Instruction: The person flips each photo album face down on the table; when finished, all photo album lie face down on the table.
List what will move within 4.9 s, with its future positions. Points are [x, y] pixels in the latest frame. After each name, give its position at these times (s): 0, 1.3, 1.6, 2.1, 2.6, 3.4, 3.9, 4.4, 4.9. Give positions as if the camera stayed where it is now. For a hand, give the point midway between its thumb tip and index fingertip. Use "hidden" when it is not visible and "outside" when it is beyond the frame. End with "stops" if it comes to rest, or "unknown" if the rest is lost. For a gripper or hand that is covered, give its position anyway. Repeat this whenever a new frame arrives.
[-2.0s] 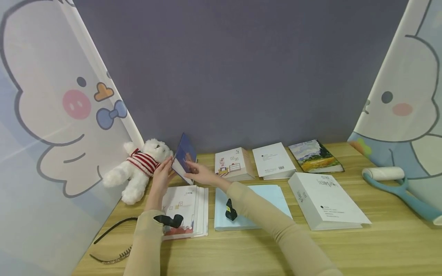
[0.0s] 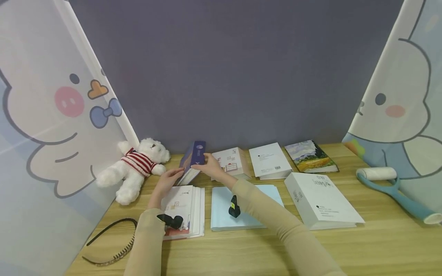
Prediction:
left hand: [180, 172] [180, 175] [181, 175] [181, 174] [189, 168] [236, 167] [269, 175] [291, 189] [299, 199]
right hand: [196, 160] [197, 174] [196, 176] [197, 175] [214, 162] [267, 160] [300, 178] [317, 201] [321, 212]

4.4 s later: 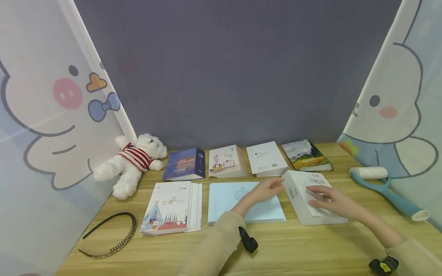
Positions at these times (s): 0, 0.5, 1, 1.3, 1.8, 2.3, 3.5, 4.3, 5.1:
large white photo album: [316, 197] [316, 197] [316, 198] [314, 193] [312, 192] [311, 190] [319, 188] [323, 192] [323, 196]
left hand: [287, 186] [295, 196] [294, 196] [291, 192] [297, 196] [301, 190] [312, 185] [311, 199] [308, 202]
right hand: [312, 198] [316, 208] [316, 210] [316, 203] [317, 200] [316, 193] [337, 181] [345, 182] [346, 192]

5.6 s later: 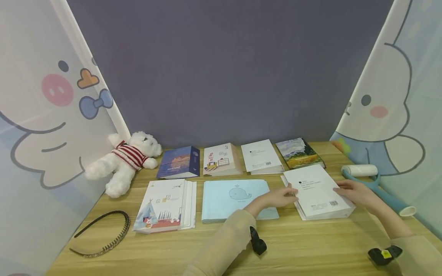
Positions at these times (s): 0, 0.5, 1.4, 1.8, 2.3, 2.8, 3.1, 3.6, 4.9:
left hand: [303, 199] [292, 190] [243, 180] [225, 185] [209, 188] [206, 190] [204, 186] [206, 185] [204, 179]
right hand: [341, 188] [329, 178] [273, 177] [251, 183] [229, 196] [220, 207] [220, 210] [215, 209] [212, 196]

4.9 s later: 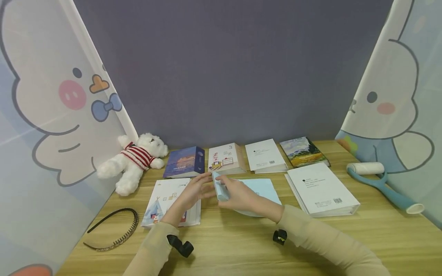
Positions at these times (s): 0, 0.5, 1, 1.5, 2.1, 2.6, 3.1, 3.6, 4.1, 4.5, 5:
light blue whale photo album: [245, 196] [248, 195] [248, 192] [242, 184] [231, 172] [241, 177] [244, 185] [243, 193] [244, 196] [246, 197] [247, 193]
left hand: [208, 177] [212, 177] [216, 174] [219, 172] [217, 171] [227, 180] [229, 190] [226, 197] [225, 201] [225, 205] [226, 200]
right hand: [215, 193] [222, 185] [228, 178] [232, 164] [240, 156] [256, 152] [260, 159] [266, 176] [272, 188] stops

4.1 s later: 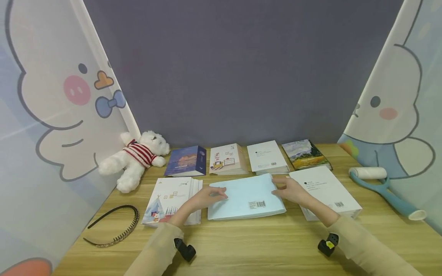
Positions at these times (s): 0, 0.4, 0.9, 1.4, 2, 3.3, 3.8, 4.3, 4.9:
left hand: [226, 201] [225, 205] [227, 200] [227, 198] [209, 188] [155, 190] [156, 197] [153, 193] [148, 181]
right hand: [273, 189] [274, 195] [274, 192] [273, 191] [252, 181] [183, 198] [179, 206] [179, 205] [175, 201]

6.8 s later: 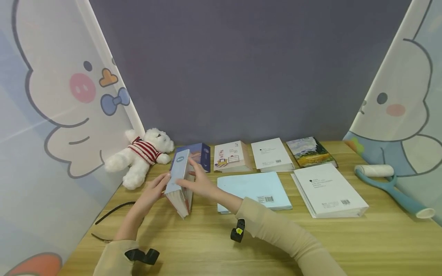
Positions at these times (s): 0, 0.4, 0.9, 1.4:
photo album with tent illustration: [180, 183] [183, 183] [189, 187] [186, 194]
left hand: [167, 176] [172, 182] [177, 185] [174, 193]
right hand: [178, 169] [182, 175] [189, 179] [193, 188]

